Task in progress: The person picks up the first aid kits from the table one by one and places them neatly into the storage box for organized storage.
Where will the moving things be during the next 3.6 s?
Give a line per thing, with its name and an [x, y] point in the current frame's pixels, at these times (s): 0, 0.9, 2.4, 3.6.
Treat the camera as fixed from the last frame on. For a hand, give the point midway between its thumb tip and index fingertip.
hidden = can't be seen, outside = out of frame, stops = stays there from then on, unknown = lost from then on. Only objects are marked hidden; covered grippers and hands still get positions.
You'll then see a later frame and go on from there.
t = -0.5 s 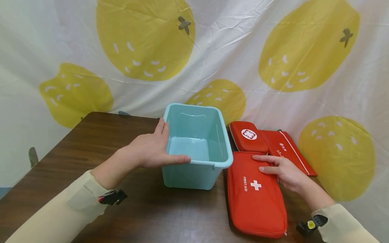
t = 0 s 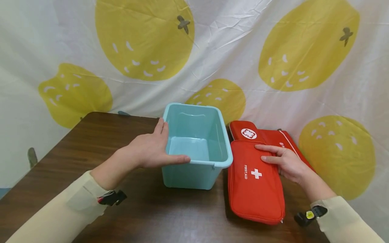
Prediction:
red soft first aid bag with white cross: [257, 180] [266, 151] [244, 121] [200, 112]
right hand: [256, 149] [271, 126] [250, 94] [211, 85]

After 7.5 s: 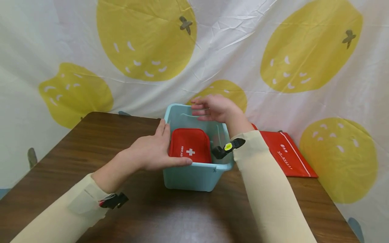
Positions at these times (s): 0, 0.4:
right hand: [196, 102] [216, 94]

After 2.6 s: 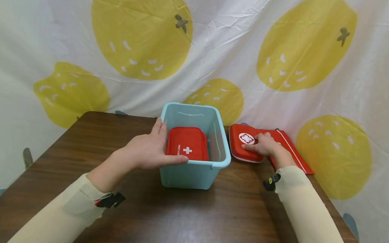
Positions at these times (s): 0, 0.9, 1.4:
red hard first aid case with round emblem: [246, 142] [246, 149] [246, 154]
right hand: [248, 142] [248, 151] [248, 155]

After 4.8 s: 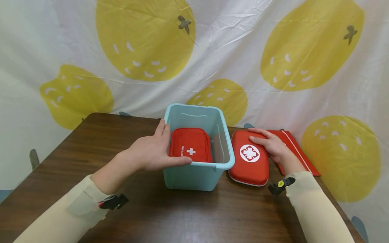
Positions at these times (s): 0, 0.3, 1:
red hard first aid case with round emblem: [249, 157] [249, 157] [256, 149]
right hand: [248, 133] [248, 132] [255, 125]

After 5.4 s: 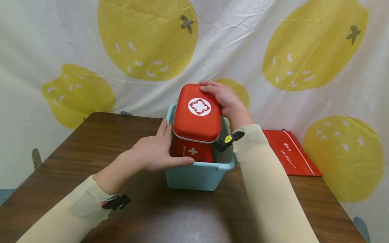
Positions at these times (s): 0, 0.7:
red hard first aid case with round emblem: [198, 111] [195, 126]
right hand: [201, 88] [195, 100]

